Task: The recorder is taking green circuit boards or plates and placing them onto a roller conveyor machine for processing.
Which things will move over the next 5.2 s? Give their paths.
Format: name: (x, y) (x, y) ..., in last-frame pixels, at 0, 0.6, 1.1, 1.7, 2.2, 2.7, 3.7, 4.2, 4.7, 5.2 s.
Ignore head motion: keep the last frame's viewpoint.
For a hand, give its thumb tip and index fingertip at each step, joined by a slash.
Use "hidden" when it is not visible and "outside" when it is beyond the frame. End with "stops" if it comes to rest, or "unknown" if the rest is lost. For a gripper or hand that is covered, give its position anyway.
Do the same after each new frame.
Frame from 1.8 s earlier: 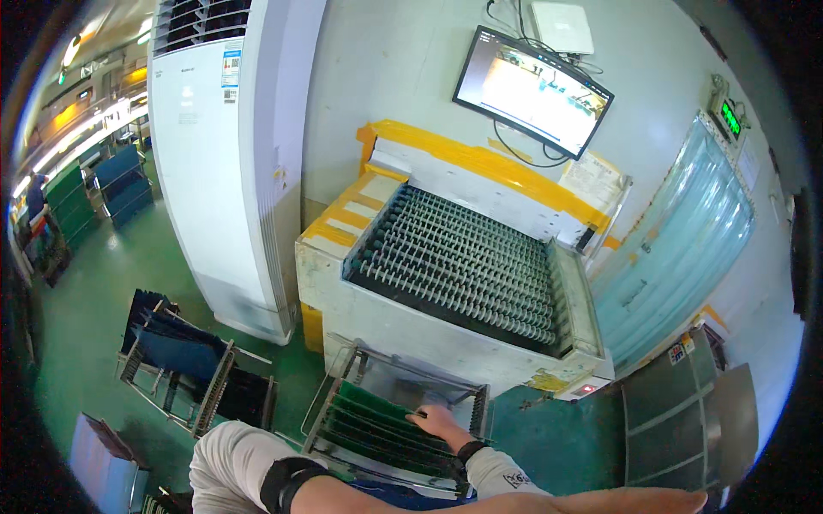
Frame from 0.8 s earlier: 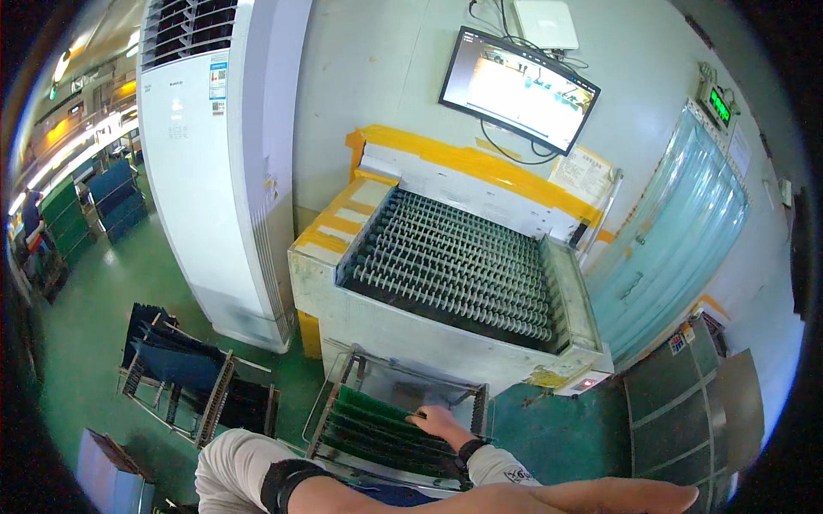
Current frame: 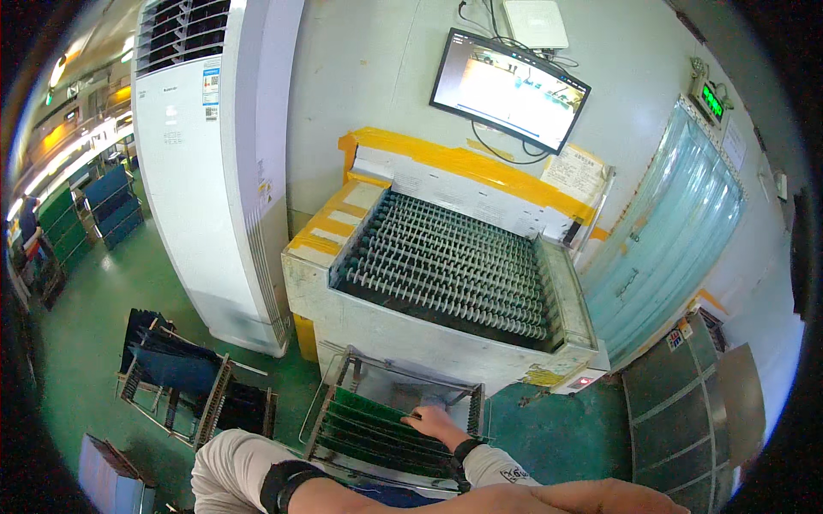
green circuit board: (387, 416) (354, 404) (415, 396) (467, 282) (466, 254) (468, 247) (469, 233) stops
green circuit board: hidden hidden hidden hidden hidden hidden (396, 427) (380, 424) (383, 419) (390, 415)
right hand: (403, 420)/(415, 417) (411, 425)/(416, 422) (442, 392)/(454, 390) (505, 304)/(503, 301) (481, 272)/(472, 282) (450, 282)/(458, 271) (413, 382)/(407, 374) (403, 428)/(410, 427) (404, 418)/(413, 418) (419, 408)/(432, 408)

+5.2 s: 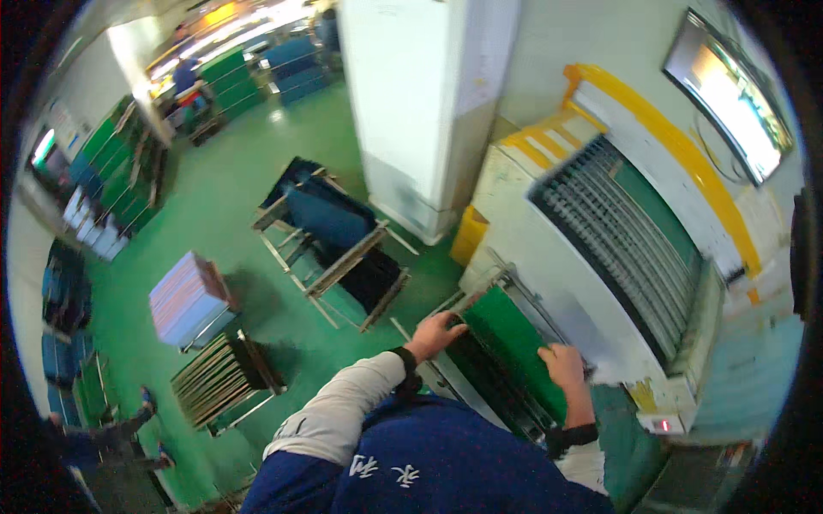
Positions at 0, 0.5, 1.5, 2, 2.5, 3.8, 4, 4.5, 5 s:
green circuit board: (517, 344) (634, 287) (676, 238) (669, 233) (622, 251) stops
right hand: (540, 351)/(548, 358) (658, 325)/(654, 321) (636, 288)/(633, 289) (627, 288)/(636, 278) (579, 318)/(579, 310) (523, 362)/(530, 357) (528, 364)/(537, 359) (528, 364)/(532, 365) (525, 363)/(535, 368)

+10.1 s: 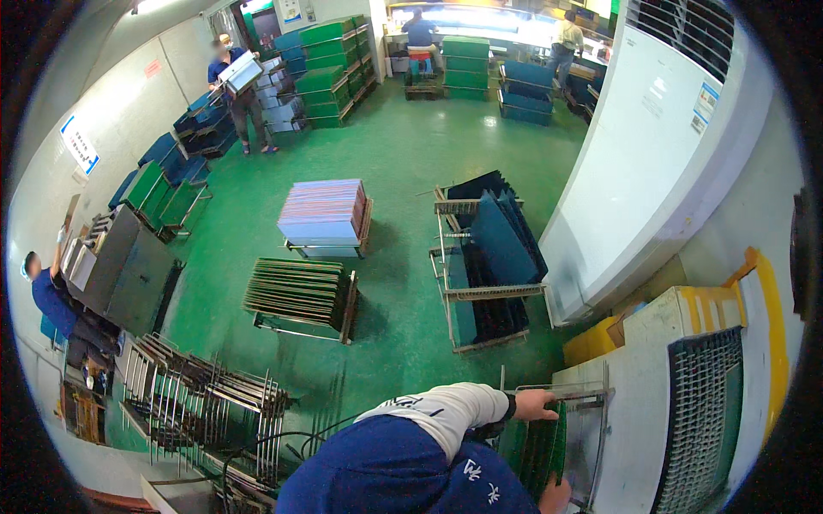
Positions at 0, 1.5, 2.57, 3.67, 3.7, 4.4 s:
green circuit board: (557, 447) (559, 448) (553, 452) (586, 462) (592, 461) (703, 451)
right hand: (553, 478)/(560, 481) (551, 474)/(555, 482) (545, 479)/(550, 485) (583, 498)/(591, 500) (592, 499)/(598, 502) (679, 487)/(678, 485)

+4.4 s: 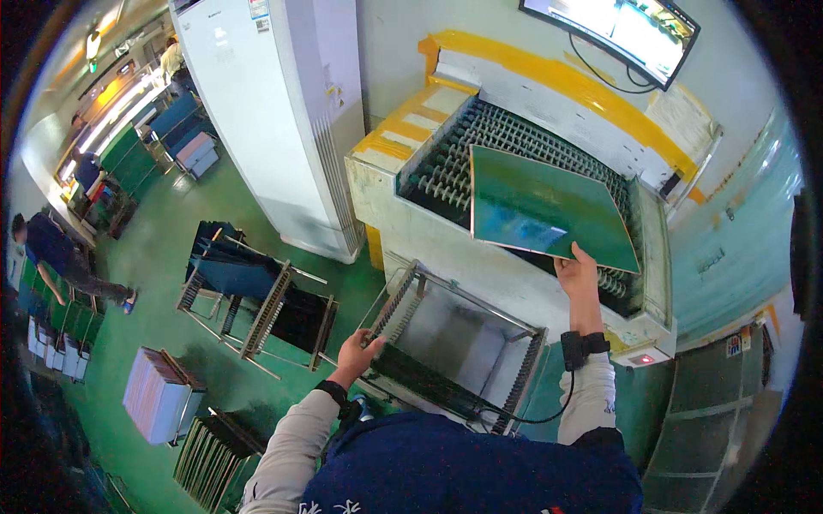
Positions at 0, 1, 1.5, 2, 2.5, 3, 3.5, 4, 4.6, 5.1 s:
green circuit board: (547, 208) (541, 165) (548, 178) (434, 214) stops
left hand: (383, 340)/(370, 333) (389, 339)/(376, 333) (392, 333)/(378, 328) (397, 333)/(386, 327) (396, 335)/(385, 325) (396, 337)/(385, 328) (394, 339)/(384, 340) stops
right hand: (575, 242)/(573, 241) (546, 209)/(550, 199) (545, 203)/(550, 193) (462, 352)/(460, 351) (454, 364)/(456, 359) stops

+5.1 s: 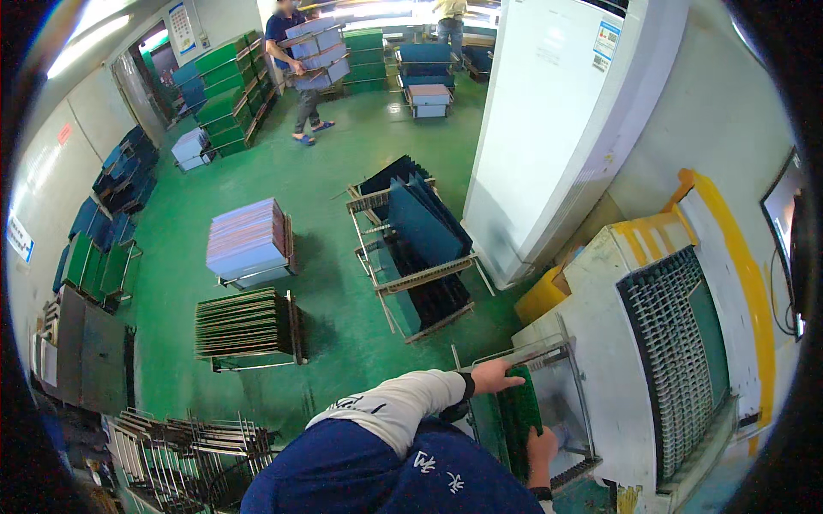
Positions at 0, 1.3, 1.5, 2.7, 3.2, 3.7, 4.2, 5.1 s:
green circuit board: (529, 409) (526, 410) (526, 409) (525, 408) (524, 410) (551, 428) (673, 394) (695, 356)
left hand: (524, 382)/(508, 377) (520, 380)/(504, 374) (521, 382)/(505, 376) (520, 381)/(504, 376) (517, 380)/(506, 371) (515, 380)/(504, 372) (515, 378)/(501, 374) (506, 374)/(493, 369)
right hand: (532, 429)/(538, 432) (529, 429)/(538, 431) (529, 429)/(538, 431) (530, 428)/(535, 430) (527, 429)/(532, 432) (573, 442)/(581, 443) (670, 453)/(672, 446) (691, 393)/(681, 390)

